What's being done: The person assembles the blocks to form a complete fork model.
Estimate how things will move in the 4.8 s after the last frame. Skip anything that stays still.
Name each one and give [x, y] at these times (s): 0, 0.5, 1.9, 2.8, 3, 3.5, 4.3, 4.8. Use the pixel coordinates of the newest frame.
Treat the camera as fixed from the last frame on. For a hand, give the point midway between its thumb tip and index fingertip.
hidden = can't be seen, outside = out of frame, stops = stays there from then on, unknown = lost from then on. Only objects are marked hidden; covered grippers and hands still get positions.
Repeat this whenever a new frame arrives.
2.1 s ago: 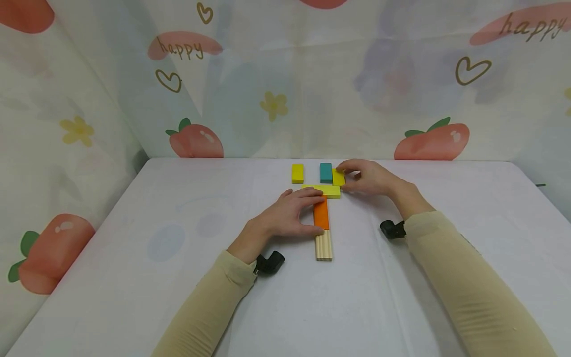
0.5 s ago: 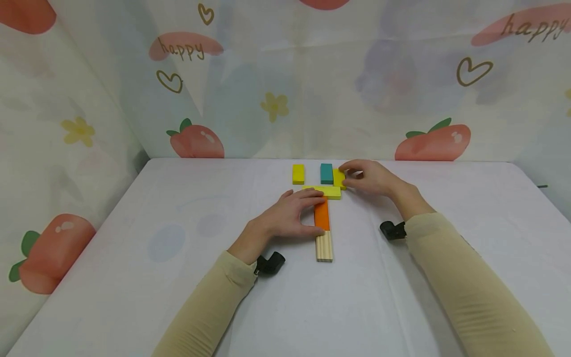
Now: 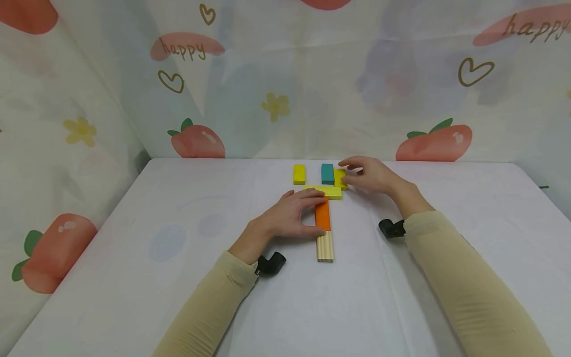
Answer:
right hand: [350, 173] [345, 171] [335, 173] [335, 172] [335, 172] [333, 173] stops

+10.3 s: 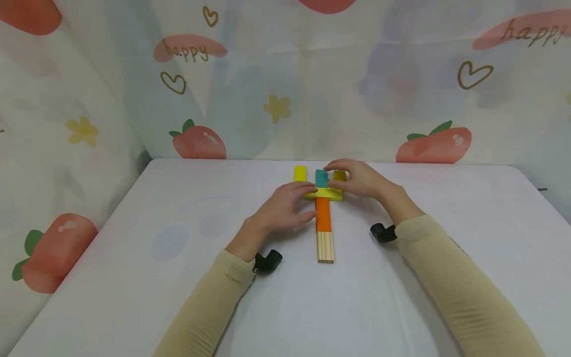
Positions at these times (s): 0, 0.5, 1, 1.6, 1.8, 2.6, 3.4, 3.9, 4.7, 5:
left hand: [326, 202] [321, 196] [316, 188] [314, 182] [314, 181] [312, 178] stops
right hand: [336, 177] [334, 184] [331, 188] [329, 190] stops

